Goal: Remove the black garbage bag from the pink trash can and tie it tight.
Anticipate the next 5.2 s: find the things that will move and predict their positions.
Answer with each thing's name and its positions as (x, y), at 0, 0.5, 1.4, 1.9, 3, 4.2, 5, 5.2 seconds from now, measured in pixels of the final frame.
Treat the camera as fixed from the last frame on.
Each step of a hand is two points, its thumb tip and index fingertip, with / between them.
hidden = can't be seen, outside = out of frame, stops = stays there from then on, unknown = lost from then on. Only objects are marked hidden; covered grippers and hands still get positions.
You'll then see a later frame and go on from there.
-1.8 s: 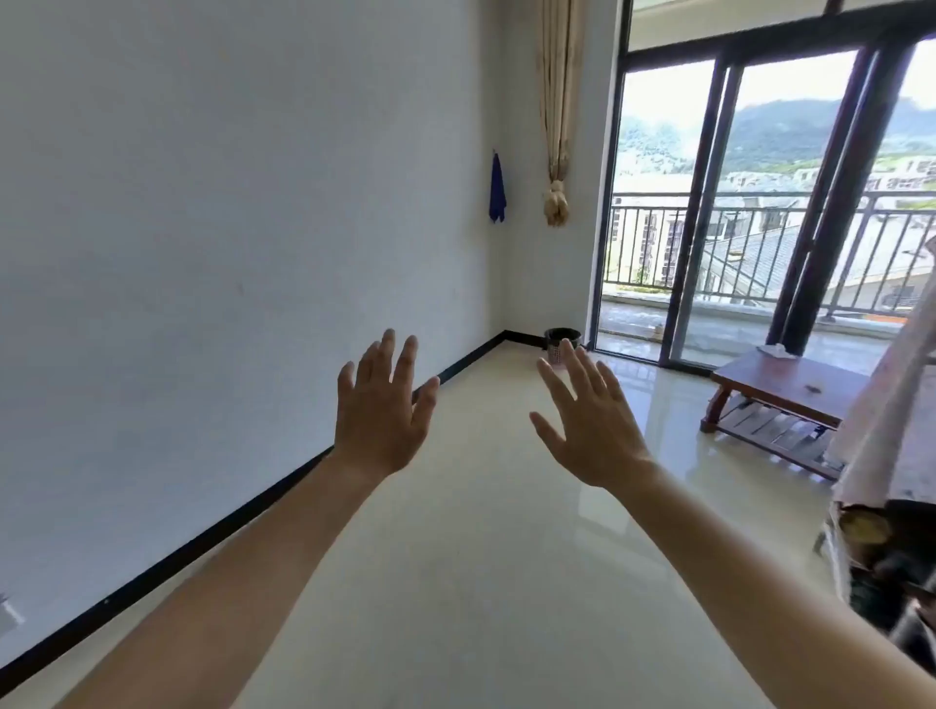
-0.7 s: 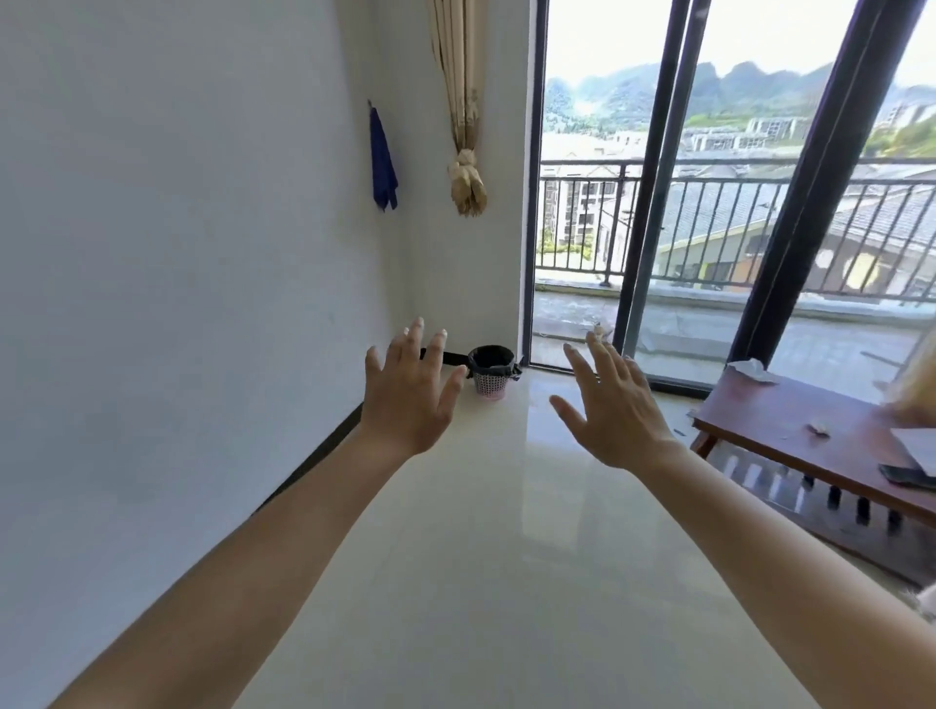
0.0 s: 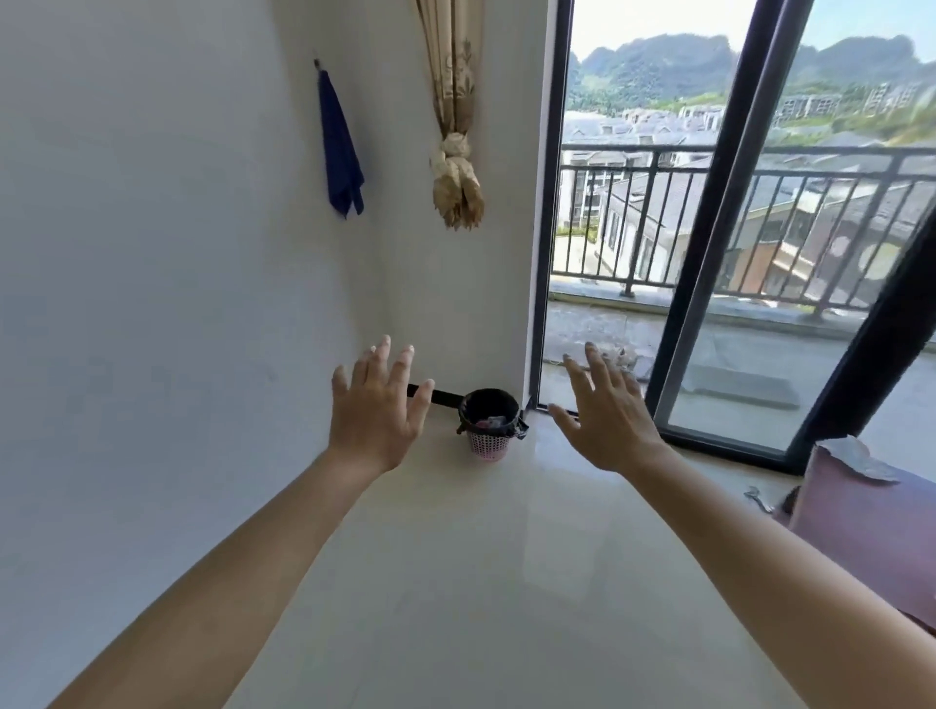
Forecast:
left hand: (426, 382)/(404, 355) (452, 277)/(443, 267) (466, 317)/(459, 319) (458, 416)/(455, 428) (454, 398)/(455, 399) (468, 373)/(463, 368) (481, 388)/(464, 380) (475, 388)/(474, 390)
right hand: (553, 404)/(573, 354) (525, 304)/(540, 279) (508, 323)/(520, 319) (506, 414)/(519, 426) (509, 403)/(508, 407) (504, 359)/(511, 356) (496, 394)/(514, 377) (492, 393)/(499, 389)

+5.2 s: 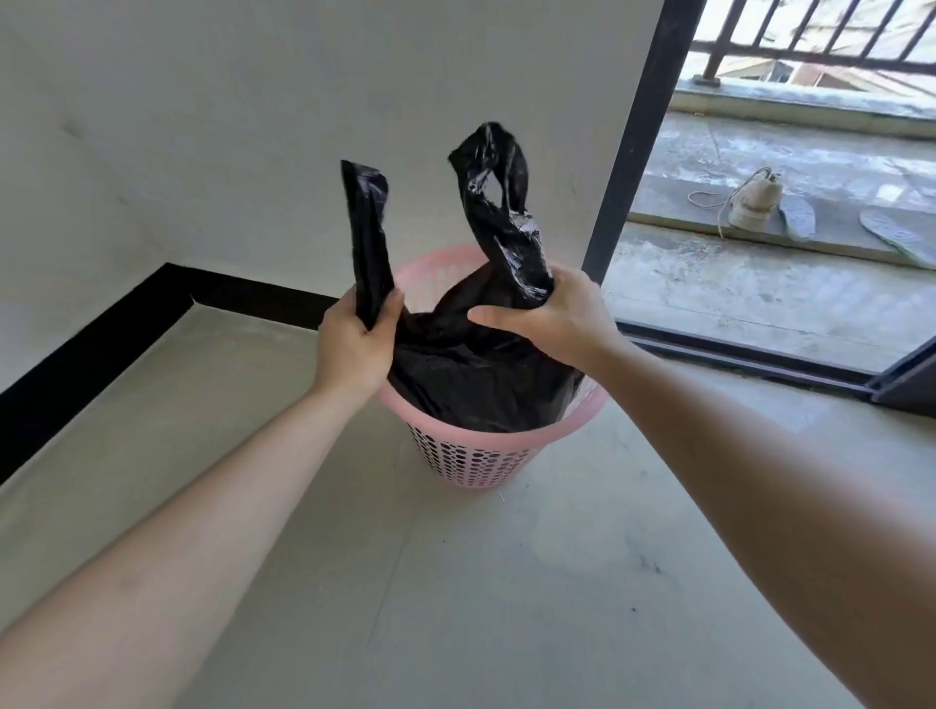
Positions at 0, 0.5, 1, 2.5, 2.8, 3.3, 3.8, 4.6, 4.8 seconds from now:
black garbage bag: (475, 358) (479, 364) (490, 388) (463, 413) (477, 429) (473, 446) (488, 439) (484, 421) (484, 414)
left hand: (395, 292)/(391, 297) (407, 223)/(421, 273) (428, 254)/(439, 284) (405, 310)/(425, 308) (468, 378)/(466, 368) (457, 311)/(424, 348) (492, 406)/(500, 392) (443, 327)/(462, 335) (429, 308)/(449, 310)
right hand: (476, 311)/(507, 290) (511, 276)/(535, 305) (515, 323)/(519, 346) (486, 324)/(489, 352) (478, 359)/(507, 395) (462, 399)/(487, 412) (456, 273)/(459, 313) (507, 295)/(509, 307) (505, 275)/(502, 280)

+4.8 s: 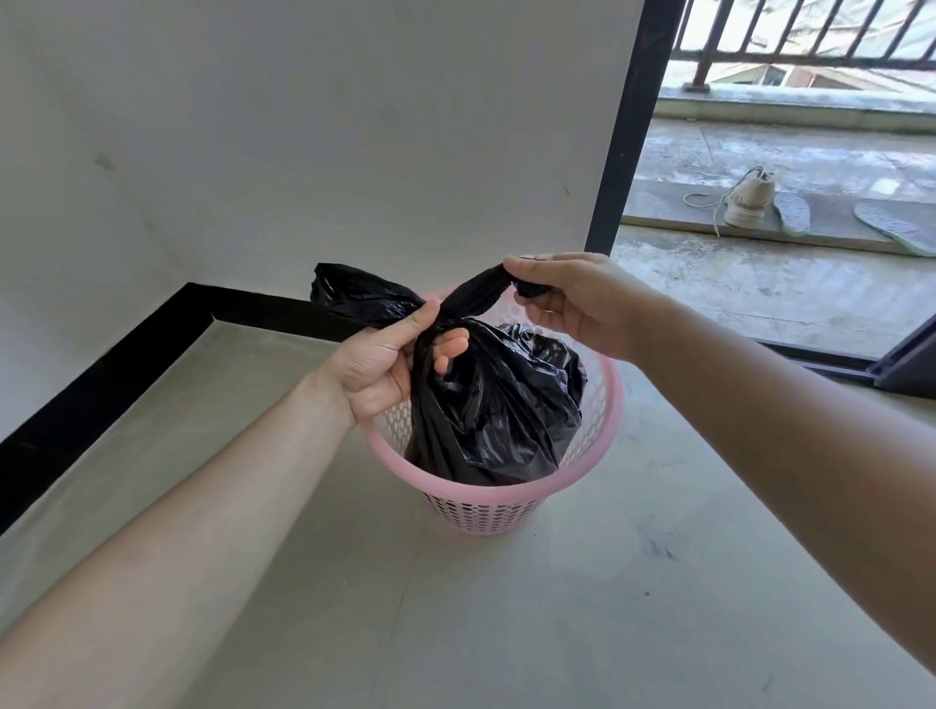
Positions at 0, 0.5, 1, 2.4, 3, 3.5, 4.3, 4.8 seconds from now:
black garbage bag: (493, 399) (481, 404) (470, 419) (468, 429) (468, 434) (477, 416) (504, 414) (487, 429)
left hand: (438, 304)/(456, 307) (435, 321)/(439, 322) (443, 336)/(436, 325) (399, 345)/(377, 327) (382, 290)/(370, 313) (398, 276)/(394, 306) (408, 304)/(400, 331) (414, 336)/(410, 329)
right hand: (506, 270)/(504, 276) (474, 316)/(475, 324) (474, 390)/(471, 392) (459, 349)/(470, 379) (439, 364)/(437, 371) (497, 282)/(492, 278) (601, 315)/(588, 309) (531, 312)/(605, 328)

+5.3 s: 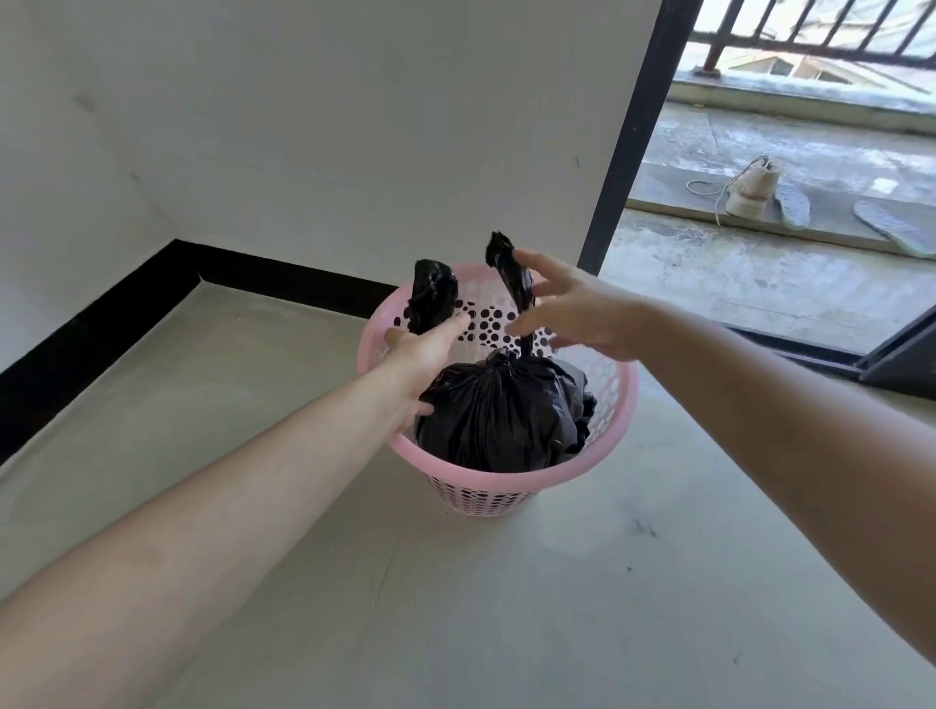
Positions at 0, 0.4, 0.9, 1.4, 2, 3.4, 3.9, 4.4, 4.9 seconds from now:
black garbage bag: (503, 409) (497, 410) (486, 416) (494, 406) (466, 409) (474, 415) stops
left hand: (473, 319)/(408, 329) (432, 360)/(427, 336) (443, 337)/(441, 338) (464, 312)/(475, 331) (408, 305)/(421, 311) (453, 321)/(451, 319) (438, 314)/(437, 314) (438, 296)/(444, 306) (454, 322)/(458, 339)
right hand: (512, 335)/(510, 253) (531, 330)/(530, 309) (498, 373)/(509, 365) (535, 325)/(535, 334) (468, 317)/(458, 314) (472, 333)/(481, 359) (468, 289)/(467, 310) (497, 288)/(478, 307) (493, 275)/(484, 291)

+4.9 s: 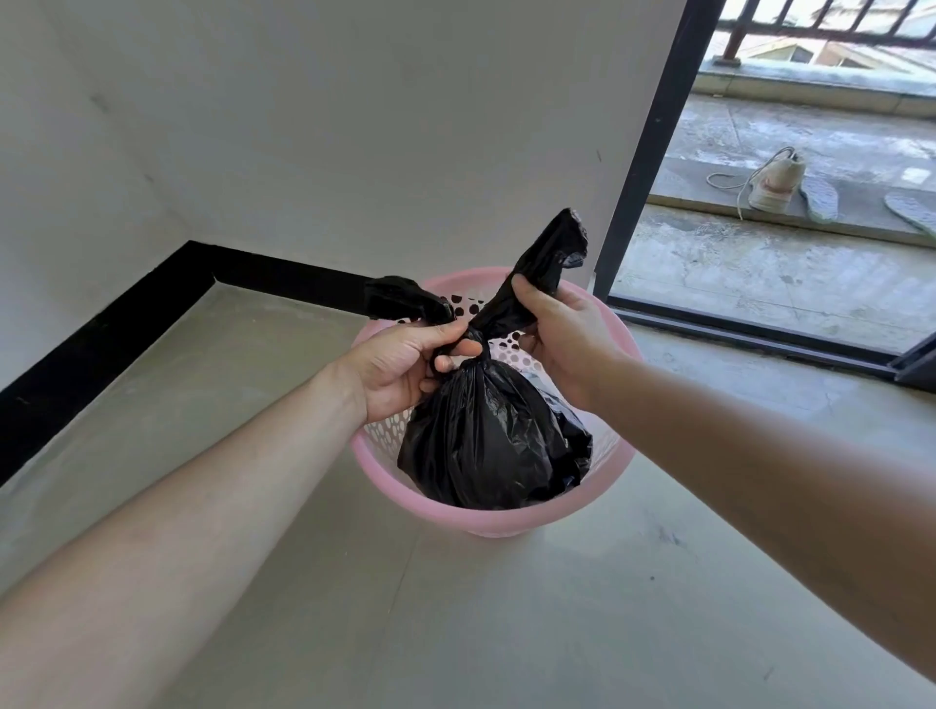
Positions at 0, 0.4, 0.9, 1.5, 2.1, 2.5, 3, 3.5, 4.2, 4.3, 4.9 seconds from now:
black garbage bag: (491, 428) (491, 413) (470, 411) (460, 395) (478, 372) (477, 386) (475, 388) (459, 398) (466, 406) stops
left hand: (471, 324)/(476, 342) (468, 303)/(468, 313) (462, 319)/(455, 320) (441, 294)/(441, 289) (451, 313)/(447, 295) (426, 319)/(422, 295) (438, 305)/(442, 301) (433, 303)/(433, 288) (445, 293)/(455, 292) (428, 264)/(452, 289) (406, 280)/(404, 298)
right hand: (512, 275)/(502, 291) (509, 278)/(506, 282) (495, 351)/(491, 351) (468, 351)/(466, 367) (534, 269)/(516, 229) (481, 322)/(465, 318) (479, 328)/(460, 314) (460, 349)/(448, 323) (478, 306)/(481, 317) (487, 303)/(491, 309) (508, 338)/(516, 341)

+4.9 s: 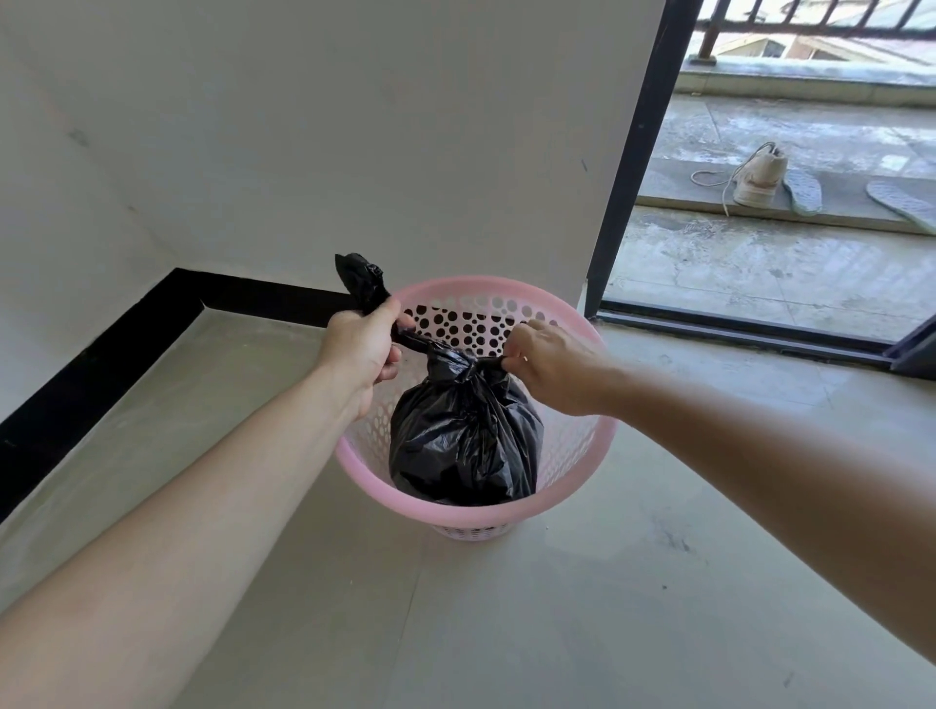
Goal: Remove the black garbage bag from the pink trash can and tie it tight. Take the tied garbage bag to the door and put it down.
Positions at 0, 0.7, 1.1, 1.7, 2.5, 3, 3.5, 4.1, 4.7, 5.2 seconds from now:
black garbage bag: (467, 430) (468, 433) (450, 371) hidden hidden hidden hidden hidden hidden hidden
left hand: (398, 302)/(398, 321) (446, 400)/(455, 379) (394, 302)/(428, 276) unknown
right hand: (505, 355)/(513, 356) (499, 347)/(504, 353) (468, 293)/(484, 258) unknown

